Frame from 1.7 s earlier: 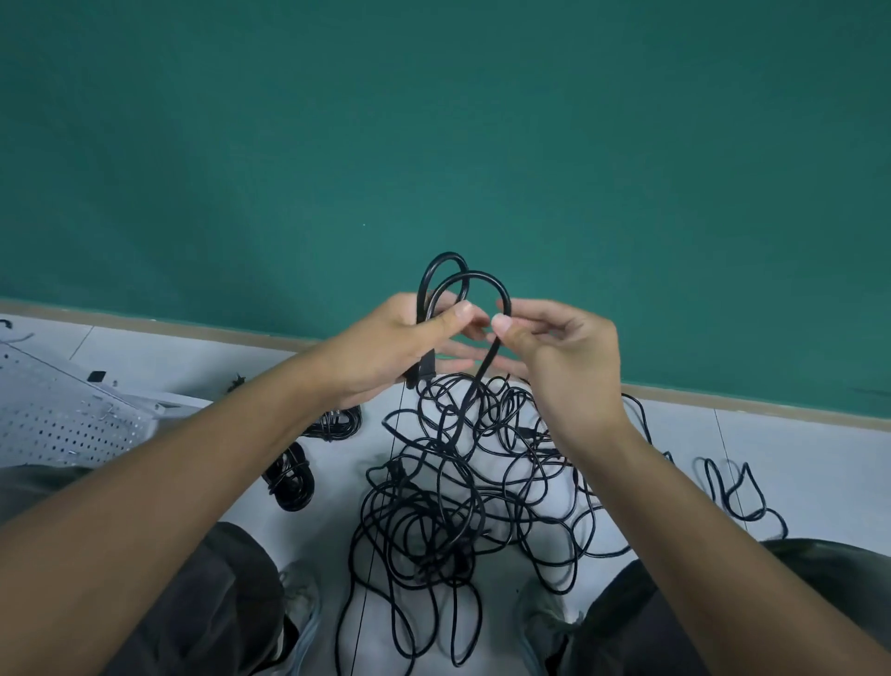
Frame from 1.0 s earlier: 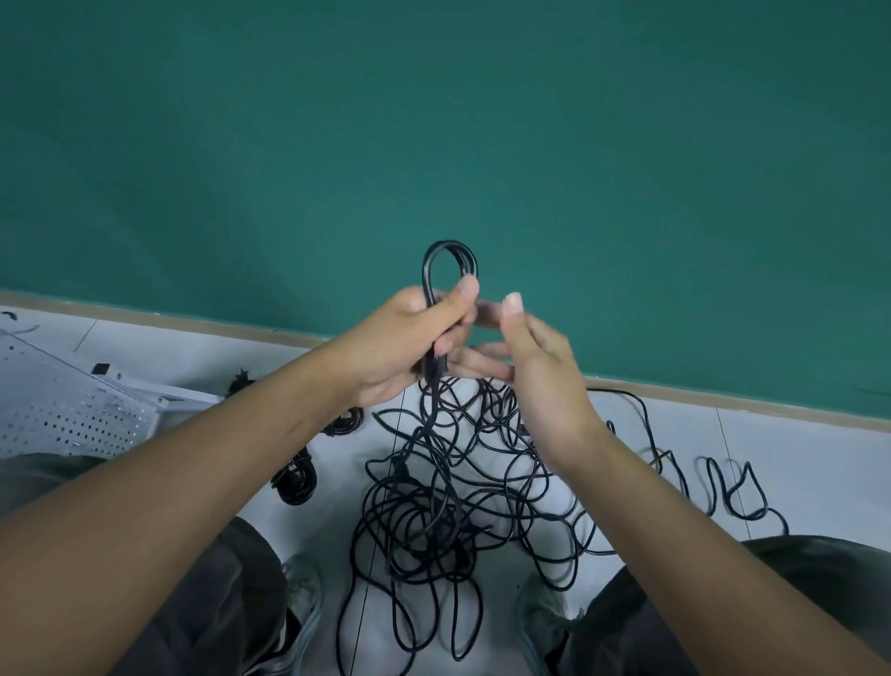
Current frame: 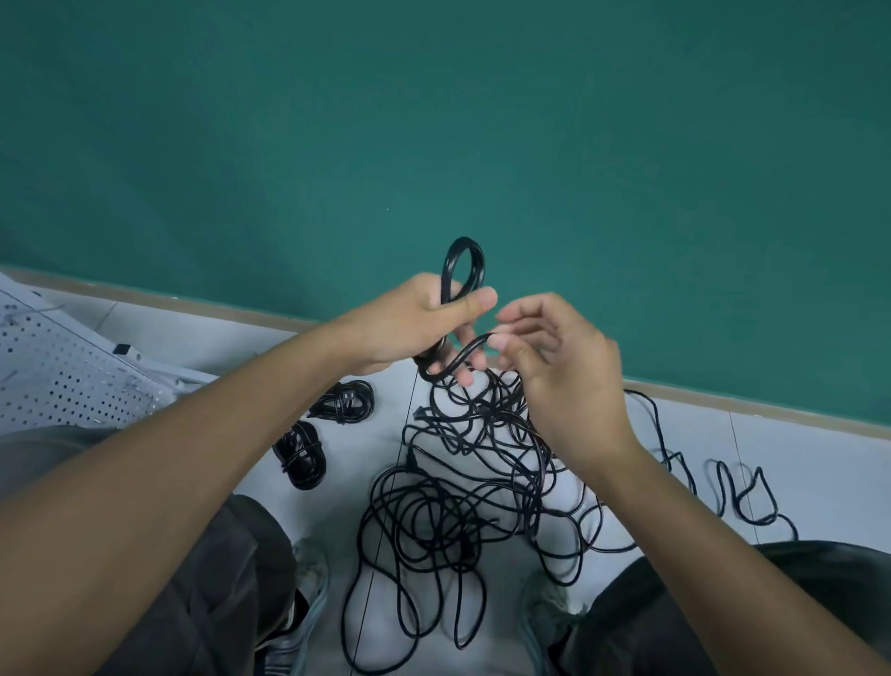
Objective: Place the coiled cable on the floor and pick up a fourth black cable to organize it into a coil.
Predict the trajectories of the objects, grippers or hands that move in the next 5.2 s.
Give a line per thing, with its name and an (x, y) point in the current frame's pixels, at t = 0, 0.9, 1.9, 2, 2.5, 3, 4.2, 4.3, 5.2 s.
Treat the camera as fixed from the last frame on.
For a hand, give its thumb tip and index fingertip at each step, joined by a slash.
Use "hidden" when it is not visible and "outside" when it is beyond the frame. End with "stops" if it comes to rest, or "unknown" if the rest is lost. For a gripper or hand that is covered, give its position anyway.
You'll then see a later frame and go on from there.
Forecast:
long black cable: (448, 293) (440, 268) (485, 333) (483, 329) (478, 320) (486, 327) (454, 294) (468, 311) (454, 297)
left hand: (492, 289)/(474, 324) (481, 268)/(484, 292) (527, 364)/(529, 372) (527, 361)/(528, 370) (517, 345)/(507, 359) (528, 344)/(517, 375) (496, 289)/(475, 330) (509, 306)/(489, 351) (501, 324)/(502, 328)
right hand: (494, 338)/(496, 326) (502, 347)/(490, 332) (543, 274)/(541, 296) (552, 270)/(548, 291) (537, 289)/(535, 302) (522, 281)/(522, 299) (478, 345)/(495, 333) (477, 342)/(513, 326) (537, 317)/(535, 317)

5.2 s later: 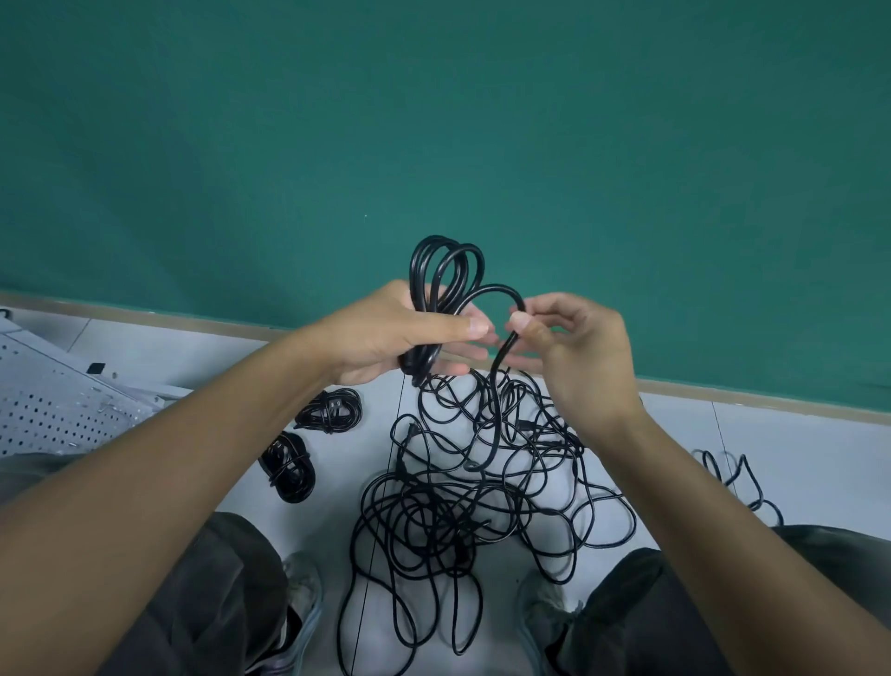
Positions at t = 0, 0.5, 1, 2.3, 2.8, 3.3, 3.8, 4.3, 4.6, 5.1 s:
long black cable: (434, 302) (470, 338) (393, 260) (431, 284) (449, 313) (460, 337) (422, 275) (408, 287) (436, 306) (436, 293)
left hand: (482, 328)/(484, 332) (513, 362)/(518, 358) (427, 229)/(424, 269) (477, 305)/(456, 324) (485, 340)/(489, 329) (499, 369)/(523, 327) (469, 268)/(468, 294) (448, 287)/(435, 317) (479, 320)/(465, 339) (480, 323)/(474, 336)
right hand: (518, 319)/(517, 319) (515, 290)/(512, 284) (460, 342)/(411, 390) (496, 349)/(499, 350) (514, 304)/(513, 290) (505, 308)/(498, 293) (507, 312)/(431, 352) (452, 388)/(432, 379) (491, 339)/(505, 330) (490, 330)/(491, 340)

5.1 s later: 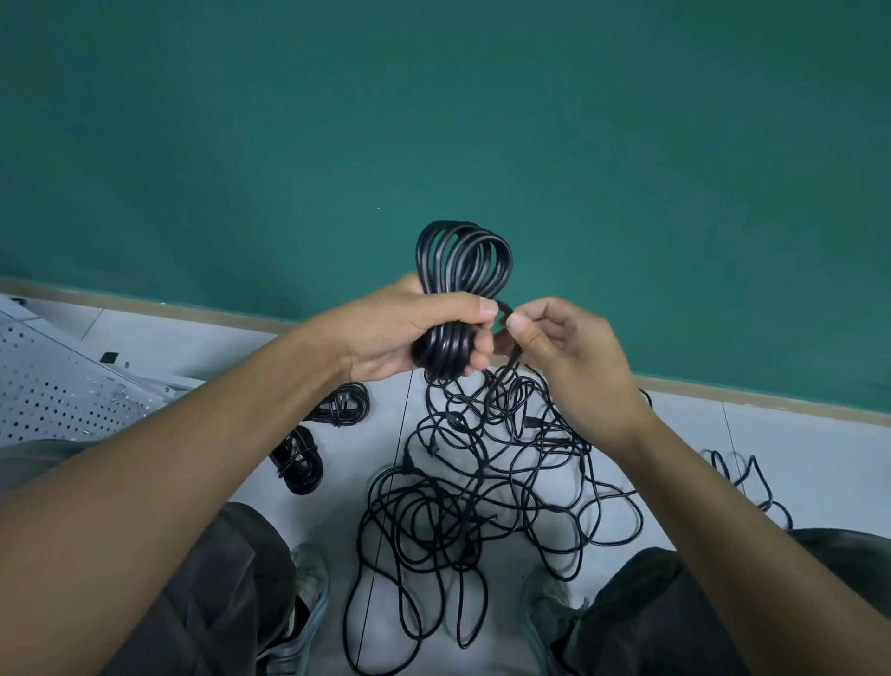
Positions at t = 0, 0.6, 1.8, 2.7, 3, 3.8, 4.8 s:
long black cable: (452, 286) (463, 301) (382, 242) (470, 331) (450, 290) (475, 313) (411, 266)
left hand: (496, 316)/(490, 330) (497, 326)/(504, 316) (412, 235)/(413, 254) (504, 364)/(503, 362) (485, 313)/(485, 328) (502, 335)/(521, 331) (437, 253)/(441, 259)
right hand: (505, 324)/(506, 335) (526, 302)/(515, 287) (456, 402)/(444, 408) (506, 314)/(541, 326) (510, 332)/(516, 334) (534, 299)/(539, 303) (462, 346)/(434, 384)

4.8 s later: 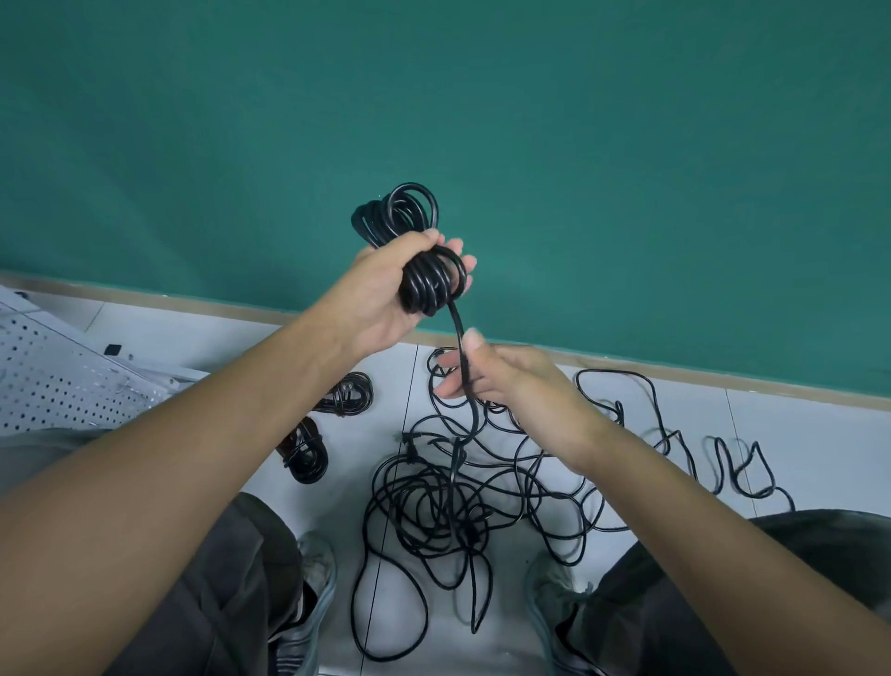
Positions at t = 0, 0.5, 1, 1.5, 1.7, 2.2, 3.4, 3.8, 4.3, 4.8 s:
long black cable: (415, 252) (442, 287) (462, 291) (445, 285) (466, 306) (468, 295) (372, 240) (453, 297) (458, 289) (463, 306)
left hand: (441, 239)/(445, 245) (471, 305)/(467, 316) (507, 325)/(494, 329) (481, 300)/(484, 312) (496, 328)/(508, 325) (497, 315)/(520, 310) (396, 234)/(395, 241) (480, 301)/(467, 327) (497, 320)/(491, 324) (492, 341)/(500, 332)
right hand: (467, 332)/(439, 371) (510, 341)/(503, 335) (512, 321)/(522, 335) (533, 320)/(528, 302) (531, 297)/(534, 277) (530, 291)/(526, 309) (440, 406)/(430, 405) (519, 323)/(503, 334) (509, 333)/(512, 338) (523, 303)/(518, 286)

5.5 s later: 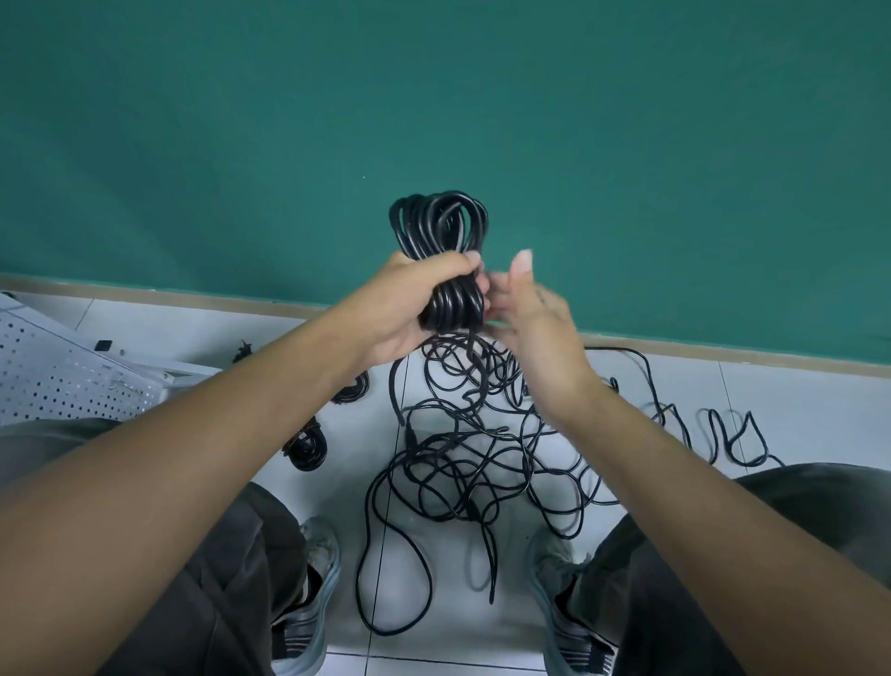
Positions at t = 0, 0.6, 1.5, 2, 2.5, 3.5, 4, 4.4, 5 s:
long black cable: (444, 251) (346, 225) (467, 298) (435, 266) (466, 292) (471, 291) (493, 310) (498, 306) (485, 295)
left hand: (478, 267)/(484, 279) (375, 229)/(377, 235) (511, 327)/(501, 338) (476, 286)/(474, 301) (498, 318)/(505, 319) (509, 327)/(494, 312) (528, 356)/(523, 328) (533, 348)/(515, 329) (512, 341)/(503, 314)
right hand: (515, 254)/(473, 282) (431, 371)/(420, 369) (486, 294)/(522, 303) (502, 298)/(504, 298) (514, 258)/(519, 257) (512, 230)/(502, 240) (487, 271)/(494, 242) (485, 254)/(491, 229) (487, 265)/(466, 221)

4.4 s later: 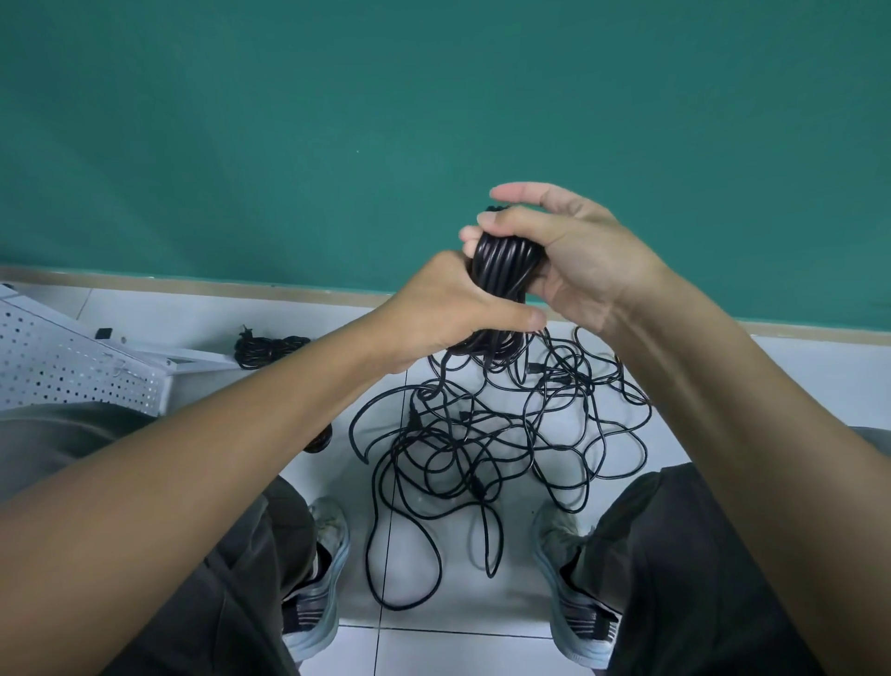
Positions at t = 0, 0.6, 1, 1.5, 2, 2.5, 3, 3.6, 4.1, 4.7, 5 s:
long black cable: (498, 279) (484, 268) (503, 278) (505, 271) (495, 246) (403, 188) (429, 223) (468, 258) (442, 218) (458, 232) (472, 235)
left hand: (535, 321)/(516, 302) (513, 315)/(504, 287) (555, 301)/(545, 277) (546, 308)/(528, 289) (531, 282)/(523, 279) (460, 189)/(452, 212) (477, 235)/(450, 256) (522, 290)/(511, 298) (487, 243)/(478, 236) (493, 249)/(503, 245) (500, 257)/(526, 250)
right hand: (483, 224)/(489, 198) (486, 234)/(463, 189) (478, 230)/(470, 205) (504, 220)/(478, 196) (546, 147)/(497, 160) (477, 258)/(417, 314) (469, 305)/(454, 293) (484, 286)/(523, 277) (521, 268)/(523, 263) (543, 180)/(538, 182) (533, 176)/(529, 183)

